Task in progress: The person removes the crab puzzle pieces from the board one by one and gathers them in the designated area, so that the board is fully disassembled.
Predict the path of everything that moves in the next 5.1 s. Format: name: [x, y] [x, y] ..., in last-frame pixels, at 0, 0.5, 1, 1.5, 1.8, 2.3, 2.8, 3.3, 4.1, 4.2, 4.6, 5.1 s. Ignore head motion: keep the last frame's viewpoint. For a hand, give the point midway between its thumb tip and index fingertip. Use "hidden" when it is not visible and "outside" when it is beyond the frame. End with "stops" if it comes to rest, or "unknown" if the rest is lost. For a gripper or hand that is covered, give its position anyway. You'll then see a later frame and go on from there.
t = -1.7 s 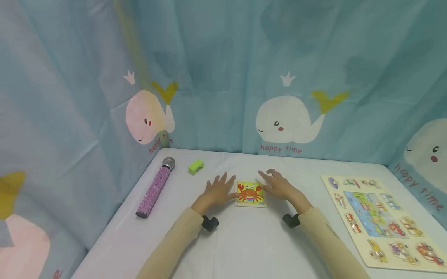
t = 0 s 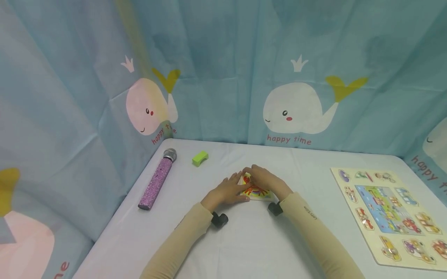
jigsaw piece with open red crab claw: [247, 178] [247, 178] [247, 177] [248, 177] [260, 171] [282, 173] stops
right hand: [242, 178] [242, 178] [242, 176] [245, 173] [260, 166] [281, 169] [281, 170] [258, 175] [247, 181] [247, 182] [247, 180] [251, 176]

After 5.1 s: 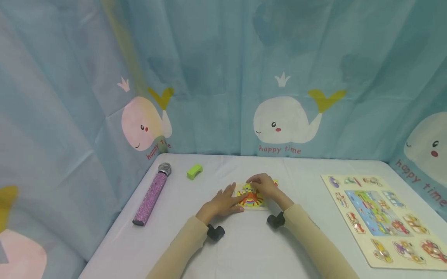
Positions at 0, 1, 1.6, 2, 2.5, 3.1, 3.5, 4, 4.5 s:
yellow jigsaw piece with crab eyes: [248, 187] [286, 182] stops
right hand: [245, 185] [285, 178] [286, 179] [264, 179] [250, 191] [251, 193] [251, 193] [252, 187] [257, 180]

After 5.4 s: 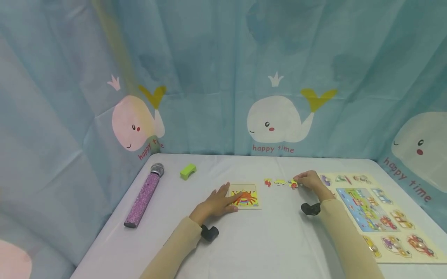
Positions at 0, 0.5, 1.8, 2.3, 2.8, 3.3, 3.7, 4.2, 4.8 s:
yellow jigsaw piece with crab legs: [237, 195] [237, 195] [236, 194] [236, 194] [236, 193] [248, 185] [269, 190] [270, 193] [272, 194]
right hand: [294, 181] [291, 180] [233, 195] [233, 193] [235, 193] [248, 185] [268, 189] [270, 192] [252, 190]

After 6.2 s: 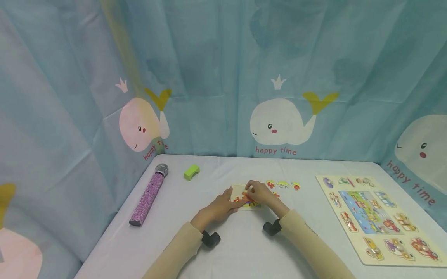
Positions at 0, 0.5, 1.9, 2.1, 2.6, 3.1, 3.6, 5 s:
orange crab body jigsaw piece: [247, 195] [247, 194] [285, 194] stops
right hand: [242, 194] [244, 191] [285, 192] [286, 194] [284, 194] [254, 194] [248, 199] [252, 195]

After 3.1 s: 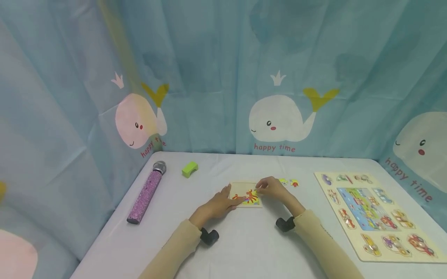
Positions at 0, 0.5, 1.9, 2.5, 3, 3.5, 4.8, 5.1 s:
yellow jigsaw piece with crab legs: [254, 194] [254, 194] [253, 193] [252, 193] [254, 192] [279, 189] [299, 195] [299, 195]
right hand: [253, 192] [247, 196] [251, 192] [251, 192] [252, 189] [278, 187] [248, 192] [235, 196]

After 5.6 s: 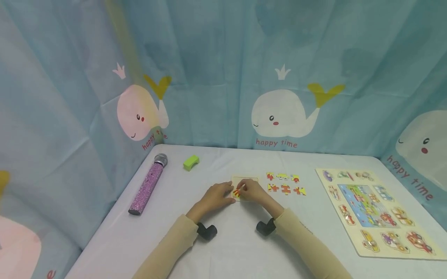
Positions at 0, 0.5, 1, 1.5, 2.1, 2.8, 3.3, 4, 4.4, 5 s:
corner jigsaw piece with crab legs: [237, 194] [237, 194] [237, 193] [242, 189] [276, 199] [273, 203] stops
right hand: [235, 193] [233, 193] [234, 191] [241, 187] [274, 199] [262, 196] [244, 197] [245, 196] [248, 191] [249, 191]

